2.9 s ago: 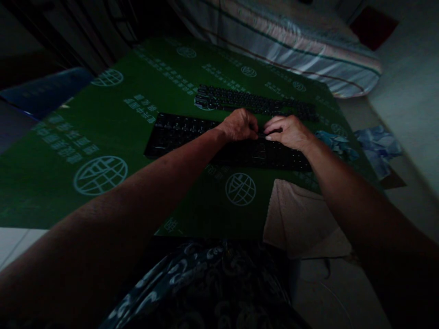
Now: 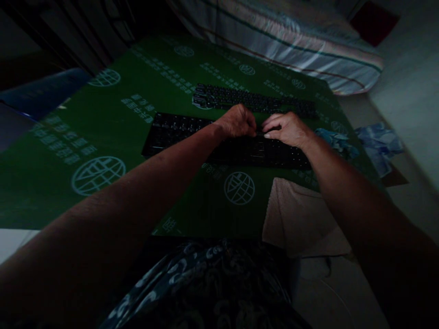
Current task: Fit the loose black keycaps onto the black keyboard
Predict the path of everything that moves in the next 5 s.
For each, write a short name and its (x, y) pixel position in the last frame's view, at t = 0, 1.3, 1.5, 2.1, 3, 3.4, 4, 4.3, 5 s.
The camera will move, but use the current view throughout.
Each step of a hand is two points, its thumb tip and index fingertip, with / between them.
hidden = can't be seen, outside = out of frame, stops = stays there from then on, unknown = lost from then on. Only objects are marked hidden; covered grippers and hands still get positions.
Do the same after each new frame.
left hand: (253, 135)/(255, 132) (254, 131)/(253, 134) (254, 131)/(253, 132) (254, 131)/(255, 132) (251, 138)/(258, 136) (251, 137)/(257, 135) (251, 137)/(257, 132) (237, 139)/(240, 132) (243, 185)/(242, 181)

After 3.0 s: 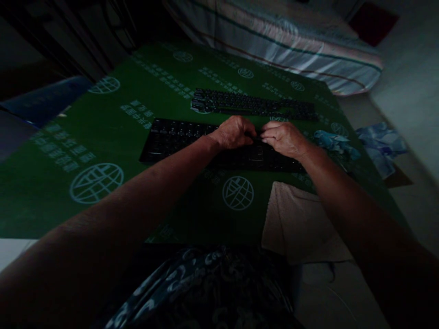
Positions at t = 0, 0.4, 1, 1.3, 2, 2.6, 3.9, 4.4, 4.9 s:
left hand: (250, 142)/(257, 140) (250, 141)/(256, 139) (250, 141)/(256, 136) (236, 144)/(239, 136) (242, 190)/(241, 186) (245, 180)/(248, 175) (255, 152)/(256, 138) (246, 141)/(256, 134) (244, 140)/(255, 133)

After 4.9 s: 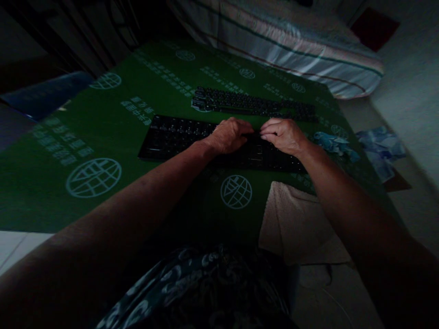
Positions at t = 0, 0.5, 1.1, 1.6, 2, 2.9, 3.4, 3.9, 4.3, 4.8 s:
left hand: (244, 140)/(255, 133) (250, 204)/(252, 198) (247, 220)/(250, 214) (247, 220)/(250, 216) (248, 212)/(251, 205) (255, 152)/(253, 140) (254, 152)/(252, 142) (253, 151)/(255, 137) (252, 151)/(256, 138) (250, 150)/(254, 134)
right hand: (261, 137)/(257, 139) (261, 138)/(258, 141) (262, 139)/(259, 142) (262, 140)/(258, 141) (262, 141)/(258, 142) (262, 141)/(257, 142) (260, 143)/(254, 145) (267, 141)/(263, 139) (274, 136)/(268, 134) (279, 135)/(273, 132)

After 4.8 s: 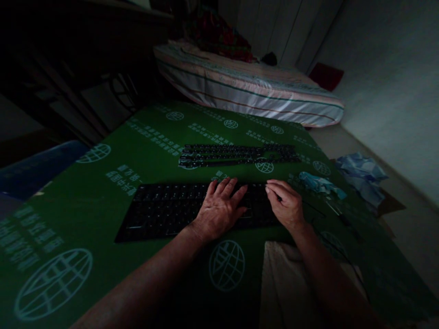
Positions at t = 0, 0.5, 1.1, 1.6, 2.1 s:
left hand: (244, 207)/(246, 189) (224, 193)/(221, 182) (244, 207)/(244, 193) (243, 206)/(244, 191) (242, 206)/(241, 189)

